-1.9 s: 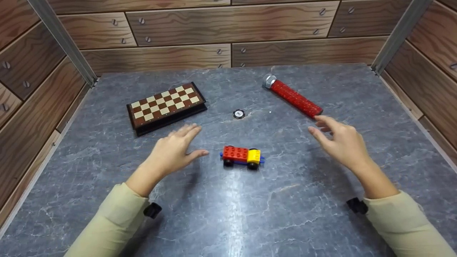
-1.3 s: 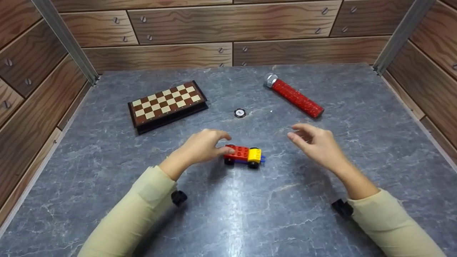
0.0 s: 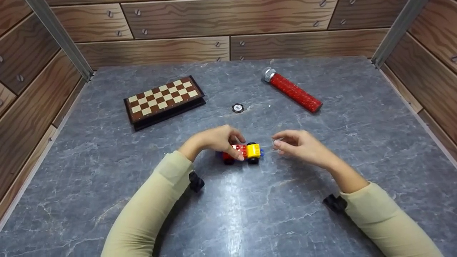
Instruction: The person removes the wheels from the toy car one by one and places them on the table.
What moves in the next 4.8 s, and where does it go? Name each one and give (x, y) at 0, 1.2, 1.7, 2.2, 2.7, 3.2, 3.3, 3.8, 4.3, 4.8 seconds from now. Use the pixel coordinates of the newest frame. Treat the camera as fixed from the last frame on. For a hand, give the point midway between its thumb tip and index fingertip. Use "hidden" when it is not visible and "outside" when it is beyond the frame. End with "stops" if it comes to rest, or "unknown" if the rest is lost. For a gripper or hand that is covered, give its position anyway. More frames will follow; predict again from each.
red, yellow and blue toy car: (242, 152) (245, 126) (247, 127) (249, 127) (253, 127) (252, 131) (253, 132) (253, 134) (250, 131) (251, 131)
black toy wheel: (253, 161) (260, 122) (263, 119) (265, 115) (269, 116) (272, 123) (271, 125) (270, 128) (267, 123) (268, 122)
black toy wheel: (228, 161) hidden hidden hidden (256, 142) (252, 148) (253, 151) (253, 152) (252, 149) (253, 148)
left hand: (250, 154) (253, 133) (256, 132) (258, 131) (259, 124) (260, 127) (260, 129) (261, 132) (258, 128) (258, 128)
right hand: (278, 145) (277, 139) (271, 125) (267, 121) (270, 122) (268, 130) (269, 133) (269, 135) (269, 130) (269, 128)

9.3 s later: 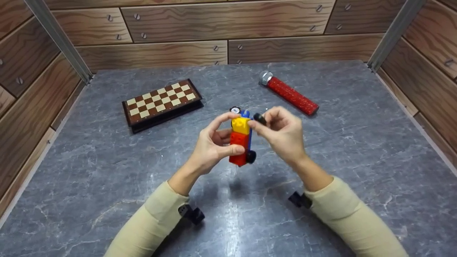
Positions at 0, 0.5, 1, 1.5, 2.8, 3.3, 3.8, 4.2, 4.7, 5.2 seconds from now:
red, yellow and blue toy car: (241, 139) (235, 132) (236, 135) (236, 133) (237, 133) (235, 133) (236, 133) (231, 124) stops
black toy wheel: (260, 119) (258, 120) (264, 115) (266, 116) (270, 129) (268, 129) (268, 129) hidden hidden hidden
black toy wheel: (251, 156) (247, 147) (247, 150) (246, 149) (247, 149) (245, 149) (247, 147) (244, 137) stops
left hand: (247, 134) (243, 129) (244, 130) (244, 129) (244, 129) (242, 130) (243, 128) (236, 121) stops
right hand: (263, 130) (267, 129) (272, 119) (272, 120) (277, 131) (276, 127) (273, 122) (266, 130) (255, 139) (253, 141)

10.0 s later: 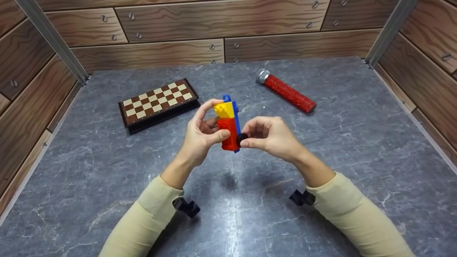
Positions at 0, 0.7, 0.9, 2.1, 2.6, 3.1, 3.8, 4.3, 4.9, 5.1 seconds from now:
red, yellow and blue toy car: (228, 125) (230, 125) (224, 116) (224, 123) (224, 123) (223, 125) stops
black toy wheel: (242, 139) (243, 141) (237, 145) (267, 120) (277, 114) (281, 122) (281, 124) stops
right hand: (248, 143) (246, 147) (242, 149) (273, 124) (283, 118) (287, 124) (287, 125) (289, 127) (291, 123) (290, 121)

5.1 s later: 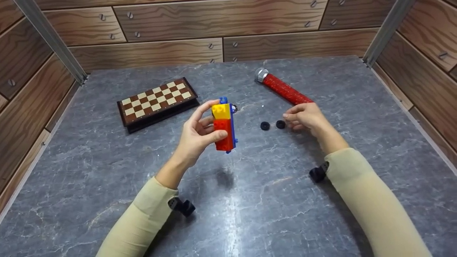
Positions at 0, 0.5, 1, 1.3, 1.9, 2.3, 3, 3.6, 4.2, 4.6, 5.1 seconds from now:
red, yellow and blue toy car: (224, 126) (230, 126) (234, 128) (237, 129) (241, 132) (240, 133) (246, 121) (247, 114) (240, 114) (237, 115) (238, 109)
left hand: (230, 120) (235, 121) (240, 123) (243, 123) (248, 127) (249, 128) (243, 128) (239, 127) (230, 120) (226, 115) (228, 112)
right hand: (289, 120) (283, 116) (271, 120) (266, 120) (254, 122) (252, 121) (262, 114) (269, 106) (265, 113) (262, 118) (266, 112)

